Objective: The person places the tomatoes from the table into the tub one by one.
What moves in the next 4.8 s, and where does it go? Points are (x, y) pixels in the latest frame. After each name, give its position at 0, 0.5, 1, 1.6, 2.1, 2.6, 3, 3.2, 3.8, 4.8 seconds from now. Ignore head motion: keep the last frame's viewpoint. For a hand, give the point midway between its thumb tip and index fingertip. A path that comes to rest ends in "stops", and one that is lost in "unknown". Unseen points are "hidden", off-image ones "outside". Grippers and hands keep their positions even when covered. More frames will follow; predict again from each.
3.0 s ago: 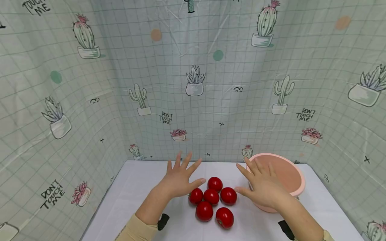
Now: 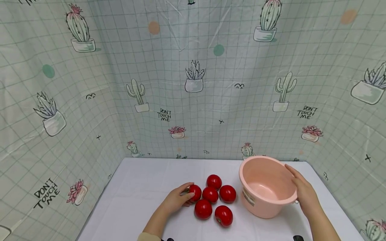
red tomato: (194, 193) (194, 187) (204, 168) (226, 156) (247, 159) (260, 171) (271, 183) (269, 188) (257, 191) (257, 191)
left hand: (196, 187) (196, 182) (205, 162) (226, 151) (247, 154) (265, 168) (275, 183) (277, 189) (277, 187) (243, 160)

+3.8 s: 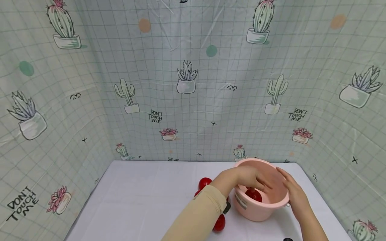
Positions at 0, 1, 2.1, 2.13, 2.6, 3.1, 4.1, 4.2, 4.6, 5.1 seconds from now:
red tomato: (204, 183) (204, 183) (204, 183) (204, 183) (206, 185) (206, 185) (204, 178) (205, 176) (209, 168) (222, 158)
left hand: (269, 189) (236, 163) (206, 179) (206, 179) (206, 177) (209, 179) (207, 172) (207, 171) (210, 162) (222, 152)

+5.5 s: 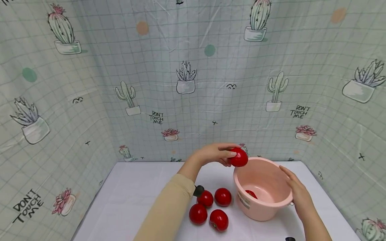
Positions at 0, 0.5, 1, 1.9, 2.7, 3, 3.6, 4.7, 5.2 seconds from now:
red tomato: (238, 157) (254, 165) (269, 180) (269, 200) (256, 190) stops
left hand: (239, 151) (255, 158) (273, 173) (277, 190) (262, 167) (235, 157) (199, 187) (198, 207) (198, 207)

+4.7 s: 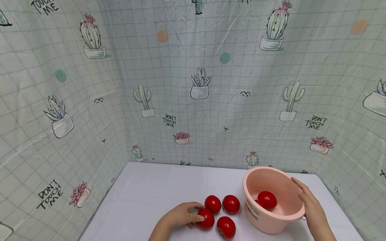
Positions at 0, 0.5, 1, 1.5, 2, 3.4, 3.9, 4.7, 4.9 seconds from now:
red tomato: (205, 219) (205, 219) (205, 220) (203, 219) (205, 215) (222, 176) (237, 168) (259, 169) (264, 171)
left hand: (206, 212) (206, 212) (205, 214) (204, 212) (204, 208) (221, 170) (235, 163) (258, 164) (263, 166)

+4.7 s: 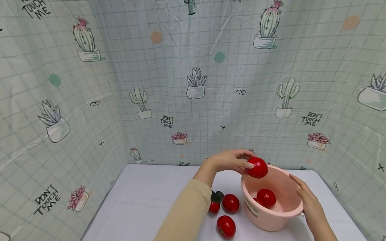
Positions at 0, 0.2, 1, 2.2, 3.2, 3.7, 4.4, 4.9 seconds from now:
red tomato: (256, 167) (262, 169) (278, 186) (274, 210) stops
left hand: (255, 162) (261, 164) (278, 181) (281, 181) (224, 174) (209, 189) (209, 195) (211, 198)

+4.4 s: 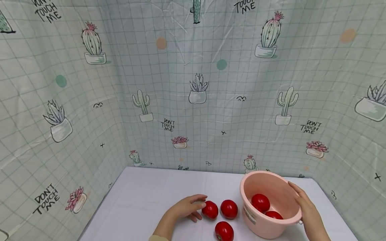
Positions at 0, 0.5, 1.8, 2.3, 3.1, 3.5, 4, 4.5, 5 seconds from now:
red tomato: (210, 210) (210, 209) (208, 199) (211, 189) (217, 175) (223, 169) (235, 168) (251, 173) (266, 182)
left hand: (208, 200) (210, 203) (208, 194) (210, 184) (217, 170) (222, 164) (235, 163) (251, 168) (265, 177)

